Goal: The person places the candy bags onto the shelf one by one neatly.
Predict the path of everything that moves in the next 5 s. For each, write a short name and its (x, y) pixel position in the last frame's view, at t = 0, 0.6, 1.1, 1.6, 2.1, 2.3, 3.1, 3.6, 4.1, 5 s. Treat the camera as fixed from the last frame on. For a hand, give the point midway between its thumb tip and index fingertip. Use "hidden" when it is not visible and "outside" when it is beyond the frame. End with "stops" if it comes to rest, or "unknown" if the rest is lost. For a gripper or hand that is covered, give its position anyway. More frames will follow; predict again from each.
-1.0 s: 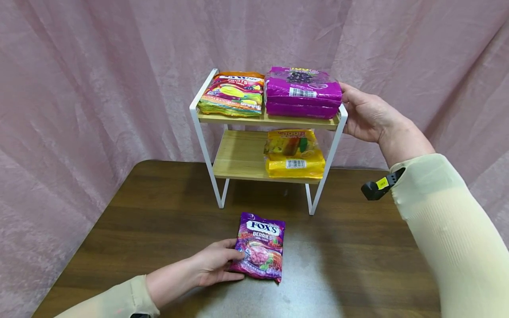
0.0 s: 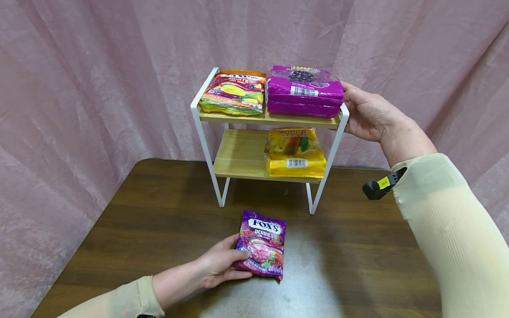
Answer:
purple Fox's Berries candy bag: (261, 244) (261, 244) (260, 244) (257, 242) (252, 240) (249, 236) (239, 219) (238, 206) (238, 188) (237, 176)
left hand: (244, 244) (243, 243) (241, 245) (238, 243) (232, 240) (229, 237) (217, 222) (217, 208) (218, 192) (219, 178)

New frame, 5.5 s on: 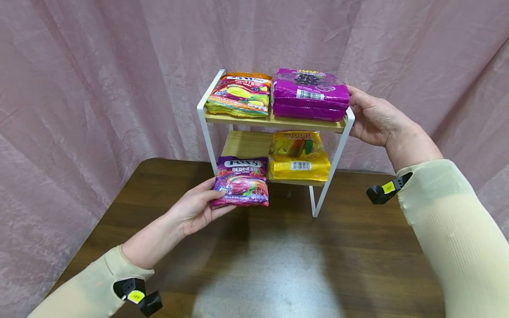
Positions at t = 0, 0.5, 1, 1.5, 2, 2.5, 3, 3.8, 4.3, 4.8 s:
purple Fox's Berries candy bag: (241, 181) (242, 182) (242, 182) (241, 181) (242, 172) (242, 169) (243, 169) (243, 166) (244, 157) (242, 157)
left hand: (223, 183) (226, 196) (225, 197) (226, 192) (229, 182) (229, 181) (225, 183) (224, 183) (226, 171) (223, 177)

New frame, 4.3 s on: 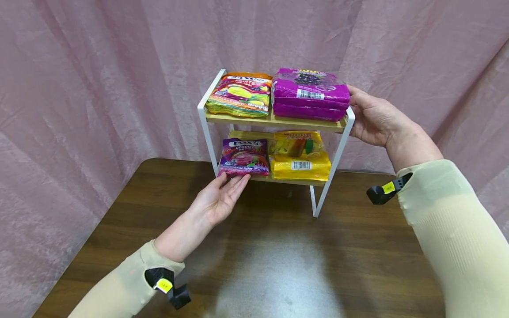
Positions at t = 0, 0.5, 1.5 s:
left hand: (227, 171) (224, 177) (217, 199)
right hand: (335, 91) (334, 92) (339, 103)

